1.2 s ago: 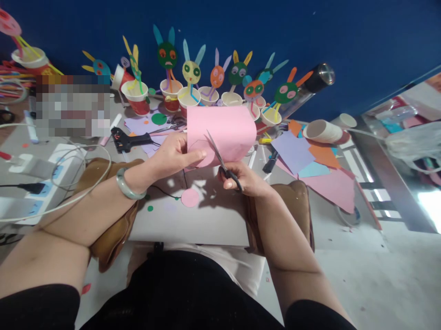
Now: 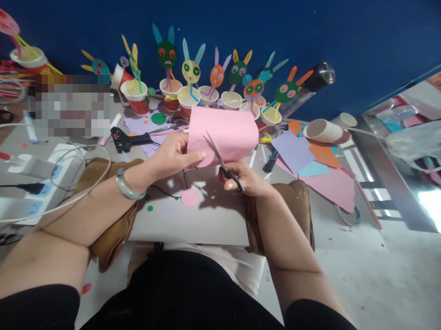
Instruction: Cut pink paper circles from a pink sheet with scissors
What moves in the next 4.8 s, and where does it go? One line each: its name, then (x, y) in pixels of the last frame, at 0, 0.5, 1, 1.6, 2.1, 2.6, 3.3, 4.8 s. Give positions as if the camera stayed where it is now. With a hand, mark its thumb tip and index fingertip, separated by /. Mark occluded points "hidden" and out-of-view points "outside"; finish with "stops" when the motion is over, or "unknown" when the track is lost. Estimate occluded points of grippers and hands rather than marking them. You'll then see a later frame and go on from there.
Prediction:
pink paper sheet: (225, 134) (225, 133) (229, 130) (229, 132) (230, 132) (230, 132) (237, 126) (249, 131)

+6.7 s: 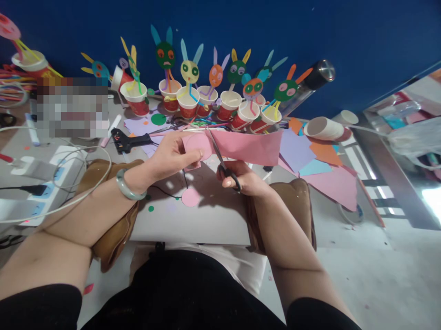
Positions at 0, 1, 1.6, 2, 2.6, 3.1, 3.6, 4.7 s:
pink paper sheet: (247, 148) (244, 151) (242, 150) (241, 155) (241, 155) (241, 154) (237, 157) (237, 158)

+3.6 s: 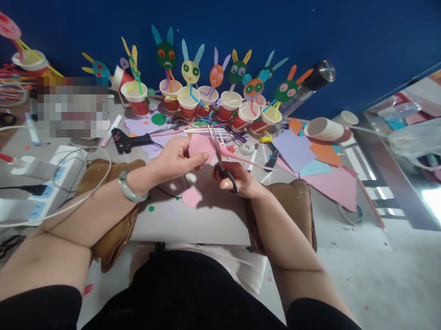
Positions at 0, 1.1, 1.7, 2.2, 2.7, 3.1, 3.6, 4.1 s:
left hand: (214, 156)/(200, 164) (211, 156)/(199, 162) (209, 156)/(199, 162) (206, 155)/(201, 161) (206, 154)/(200, 161) (206, 147)/(201, 153) (210, 149)/(201, 158) (207, 149)/(201, 157)

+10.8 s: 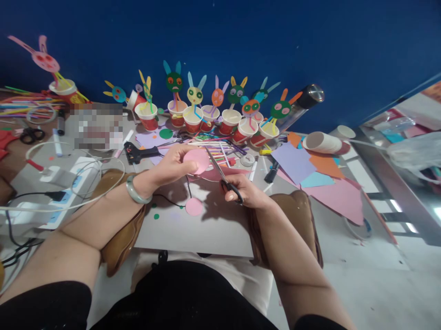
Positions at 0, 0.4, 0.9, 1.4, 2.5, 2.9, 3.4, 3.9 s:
black-handled scissors: (225, 181) (232, 169) (237, 169) (235, 162) (232, 168) (228, 175) (224, 182) (225, 183)
pink paper sheet: (224, 171) (215, 167) stops
pink paper circle: (196, 160) (196, 157) (197, 146) (195, 167) (205, 164) (204, 164) (203, 167) (202, 167)
left hand: (199, 167)/(201, 168) (198, 160)/(203, 162) (202, 149)/(198, 153) (194, 169)/(192, 172) (211, 162)/(207, 163) (215, 168)/(211, 164) (211, 168)/(201, 177) (211, 169)/(197, 177)
right hand: (224, 199)/(228, 194) (229, 185)/(228, 183) (229, 160)/(237, 167) (225, 160)/(233, 165) (221, 178)/(226, 179) (222, 188)/(227, 185) (223, 197)/(228, 193) (221, 200)/(232, 195)

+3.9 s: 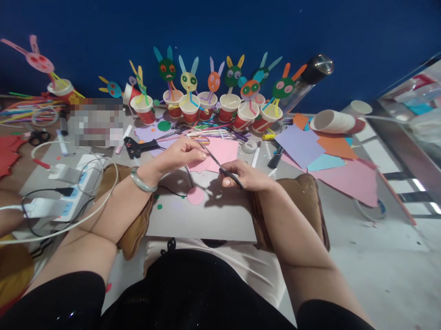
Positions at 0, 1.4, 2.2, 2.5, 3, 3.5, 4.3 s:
black-handled scissors: (223, 169) (245, 150) (227, 139) (358, 118) (296, 169) (250, 211) (225, 203)
pink paper sheet: (219, 153) (219, 153) (211, 146) (291, 126) (347, 177) stops
pink paper circle: (198, 154) (194, 193) (196, 195) (197, 196) (197, 196) (204, 182) (203, 159)
pink paper circle: (196, 195) (196, 195) (196, 195) (196, 195) (198, 198) (205, 183) (203, 160)
left hand: (207, 156)/(195, 165) (190, 187)/(196, 187) (192, 195)/(196, 191) (191, 195)/(197, 191) (192, 198)/(195, 194) (199, 182)/(203, 180) (198, 160)/(197, 157)
right hand: (219, 185)/(231, 181) (232, 142)/(241, 150) (233, 147)/(237, 145) (320, 136)/(337, 144) (289, 176)/(300, 178) (252, 217)/(260, 219) (228, 211)/(236, 212)

